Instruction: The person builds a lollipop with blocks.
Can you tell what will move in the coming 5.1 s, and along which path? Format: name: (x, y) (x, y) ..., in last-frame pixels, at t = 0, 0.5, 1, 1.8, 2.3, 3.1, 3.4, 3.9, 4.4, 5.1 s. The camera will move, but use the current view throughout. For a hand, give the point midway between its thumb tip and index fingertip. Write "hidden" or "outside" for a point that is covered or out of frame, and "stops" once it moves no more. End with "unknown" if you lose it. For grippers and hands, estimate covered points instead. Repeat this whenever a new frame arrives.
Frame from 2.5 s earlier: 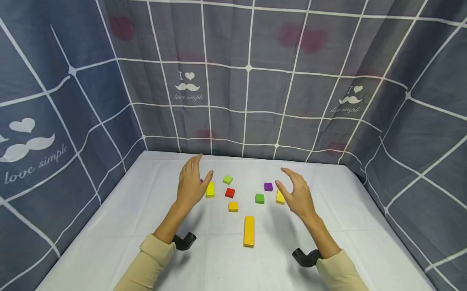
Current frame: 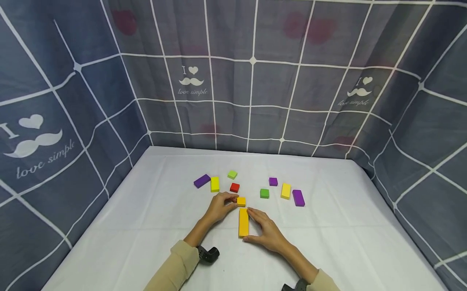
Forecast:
yellow rectangular block: (215, 184) (215, 184) (215, 184) (215, 184) (215, 184) (215, 184) (215, 184) (215, 184) (214, 183) (238, 193)
left hand: (236, 202) (238, 202) (239, 204) (239, 205) (239, 205) (239, 205) (227, 189) (213, 184) (212, 186) (232, 196)

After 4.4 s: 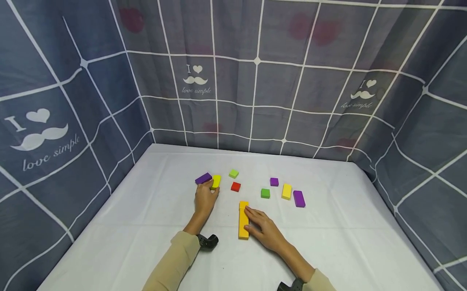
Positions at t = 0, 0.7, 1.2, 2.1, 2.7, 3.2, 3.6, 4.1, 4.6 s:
yellow rectangular block: (216, 182) (239, 192) (240, 198) stops
left hand: (213, 185) (233, 195) (234, 200) (235, 200) (236, 201) (236, 200) (236, 200) (234, 186) (234, 186)

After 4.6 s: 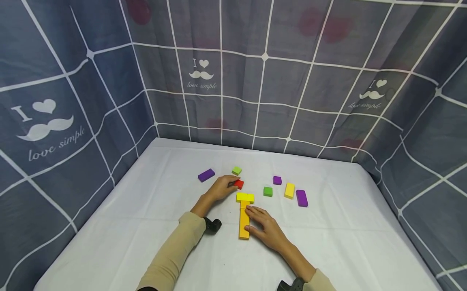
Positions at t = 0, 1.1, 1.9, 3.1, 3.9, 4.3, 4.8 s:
red square block: (239, 184) (247, 186) (250, 190) stops
left hand: (237, 184) (245, 186) (248, 189) (238, 170) (236, 171) (235, 173) (236, 181)

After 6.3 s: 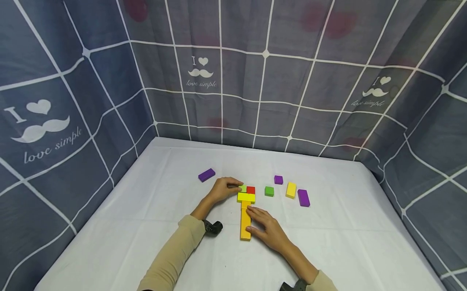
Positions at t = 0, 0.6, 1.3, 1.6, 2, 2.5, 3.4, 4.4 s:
purple rectangular block: (207, 175) (207, 175) (207, 175) (207, 175) (207, 175) (219, 173) (234, 185) (234, 185)
left hand: (240, 188) (241, 188) (209, 170) (204, 175) (204, 176) (217, 175) (231, 185) (231, 186)

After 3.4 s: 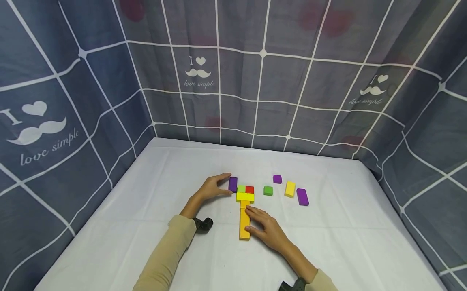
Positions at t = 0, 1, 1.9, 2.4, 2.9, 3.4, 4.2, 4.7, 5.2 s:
green square block: (268, 191) (268, 191) (268, 191) (268, 191) (268, 191) (268, 191) (268, 189) (252, 175) (244, 181)
right hand: (244, 222) (244, 222) (244, 222) (244, 222) (254, 210) (270, 190) (270, 189) (254, 176) (244, 181)

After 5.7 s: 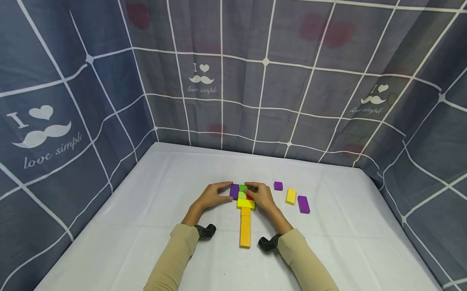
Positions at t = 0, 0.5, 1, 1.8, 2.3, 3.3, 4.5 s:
small purple square block: (278, 186) (278, 186) (278, 186) (278, 186) (273, 185) (254, 189) (251, 189)
right hand: (243, 188) (243, 189) (259, 182) (279, 185) (272, 185) (252, 189) (250, 190)

